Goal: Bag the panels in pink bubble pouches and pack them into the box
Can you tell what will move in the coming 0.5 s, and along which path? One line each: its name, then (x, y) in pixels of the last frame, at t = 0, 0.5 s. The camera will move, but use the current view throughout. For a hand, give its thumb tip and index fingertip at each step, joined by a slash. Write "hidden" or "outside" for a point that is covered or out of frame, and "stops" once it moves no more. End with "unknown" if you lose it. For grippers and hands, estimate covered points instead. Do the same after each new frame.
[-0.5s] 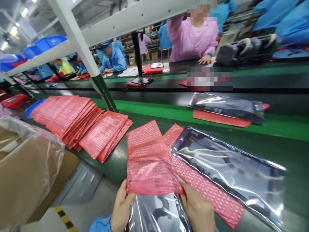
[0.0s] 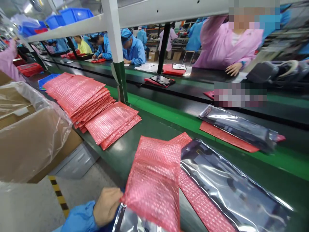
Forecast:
pink bubble pouch: (154, 180) (159, 166)
dark panel in clear plastic sleeve: (140, 222) (203, 195)
left hand: (120, 199)/(120, 208) (139, 153)/(133, 162)

